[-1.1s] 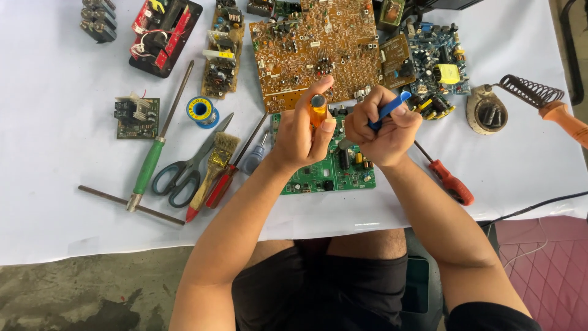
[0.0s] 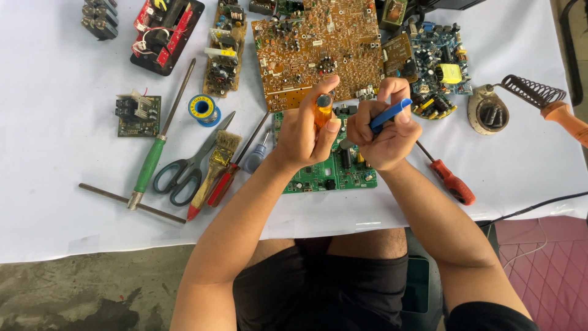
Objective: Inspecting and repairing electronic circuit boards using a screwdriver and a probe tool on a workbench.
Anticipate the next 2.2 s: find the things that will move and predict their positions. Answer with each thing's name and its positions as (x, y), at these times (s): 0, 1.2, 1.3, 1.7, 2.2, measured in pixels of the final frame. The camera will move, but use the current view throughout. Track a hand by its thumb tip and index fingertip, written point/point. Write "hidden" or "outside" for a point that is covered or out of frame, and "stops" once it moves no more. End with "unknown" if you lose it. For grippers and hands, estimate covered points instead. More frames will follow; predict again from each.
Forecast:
orange-handled screwdriver: (322, 111) (344, 121) (348, 121) (343, 121) (333, 116)
blue desoldering pump: (379, 121) (383, 118) (392, 107) (411, 101) (392, 110)
left hand: (335, 119)/(334, 80) (355, 125)/(355, 96) (358, 125)/(359, 99) (354, 124)/(356, 99) (347, 120)/(347, 92)
right hand: (398, 112)/(385, 97) (422, 111)/(373, 114) (435, 92)/(387, 97) (468, 88)/(416, 91) (436, 94)/(390, 102)

